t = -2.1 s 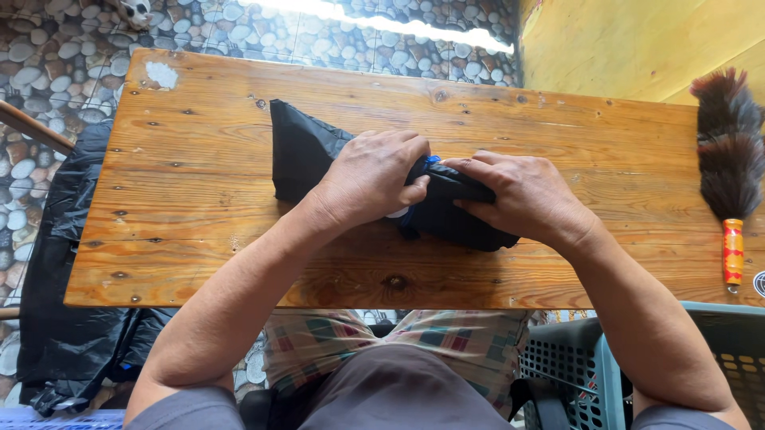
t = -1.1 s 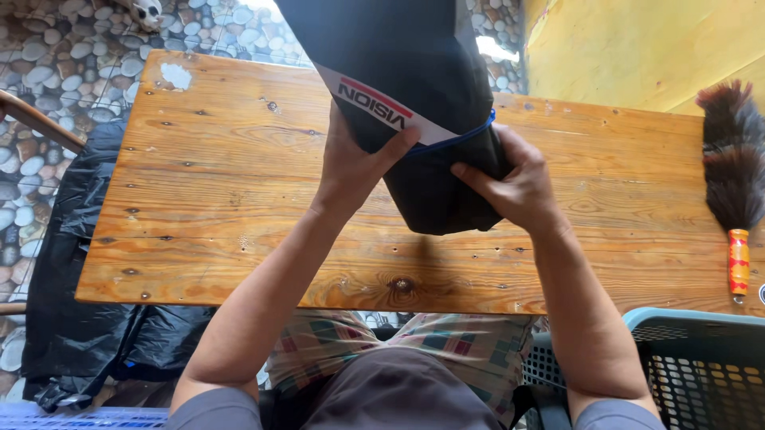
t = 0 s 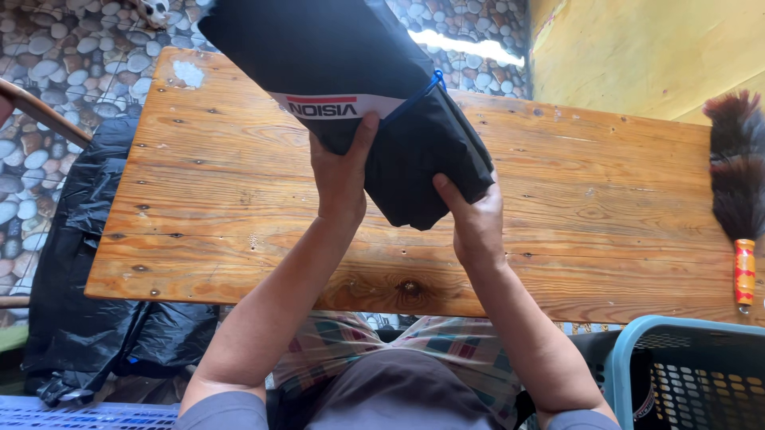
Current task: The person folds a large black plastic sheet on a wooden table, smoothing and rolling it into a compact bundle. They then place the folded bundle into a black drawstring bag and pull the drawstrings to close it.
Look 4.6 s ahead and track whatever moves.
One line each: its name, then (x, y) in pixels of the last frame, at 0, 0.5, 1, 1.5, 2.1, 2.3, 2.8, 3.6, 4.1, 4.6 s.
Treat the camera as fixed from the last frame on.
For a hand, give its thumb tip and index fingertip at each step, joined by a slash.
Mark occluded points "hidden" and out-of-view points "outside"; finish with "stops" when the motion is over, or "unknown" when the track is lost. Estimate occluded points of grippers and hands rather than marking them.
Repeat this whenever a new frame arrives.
black VISION pouch with blue zipper: (329, 57) (338, 66) (344, 118) (347, 131) (338, 121) (377, 100) (386, 94) (377, 89) (346, 106) (322, 130)
folded black plastic sheet: (424, 161) (441, 164) (495, 180) (499, 200) (499, 189) (492, 179) (477, 182) (468, 186) (472, 200) (471, 209)
left hand: (376, 112)/(343, 107) (394, 132)/(356, 111) (428, 191)/(444, 87) (443, 207)/(465, 118) (444, 165)/(438, 116) (439, 154)/(420, 149) (426, 149)/(420, 143) (422, 167)/(421, 135) (427, 189)/(452, 144) (419, 204)/(432, 161)
right hand: (436, 179)/(465, 149) (441, 177)/(455, 154) (501, 189)/(510, 169) (504, 210)/(509, 186) (500, 201)/(505, 181) (492, 188)/(496, 171) (483, 191)/(494, 179) (471, 194)/(484, 162) (476, 211)/(484, 173) (482, 220)/(480, 185)

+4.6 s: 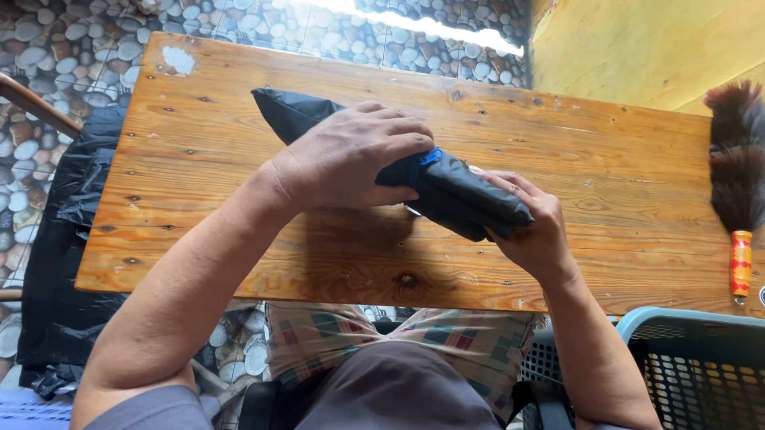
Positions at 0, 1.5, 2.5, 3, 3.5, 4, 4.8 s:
black VISION pouch with blue zipper: (317, 119) (420, 60) (416, 68) (432, 98) (414, 99) (469, 122) (475, 178)
folded black plastic sheet: (470, 201) (473, 186) (470, 183) (484, 188) (464, 184) (546, 150) (565, 158)
left hand: (416, 196)/(430, 151) (443, 143)/(415, 116) (436, 150)/(414, 123) (460, 177)/(436, 148) (454, 167)/(434, 155) (390, 127)/(357, 91) (413, 172)/(400, 115)
right hand: (480, 212)/(479, 176) (462, 182)/(480, 159) (461, 187)/(471, 170) (466, 165)/(486, 153) (475, 166)/(486, 131) (515, 135)/(524, 135) (530, 178)/(527, 158)

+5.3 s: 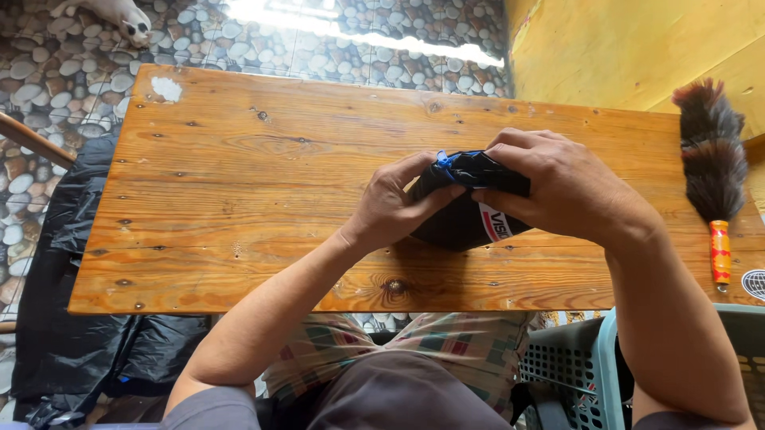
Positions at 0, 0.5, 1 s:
folded black plastic sheet: (478, 171) (473, 188) hidden
left hand: (457, 189)/(454, 177) (450, 194)/(462, 171) (444, 181)/(441, 172)
right hand: (478, 195)/(487, 172) (458, 205)/(468, 181) (465, 208)/(465, 175)

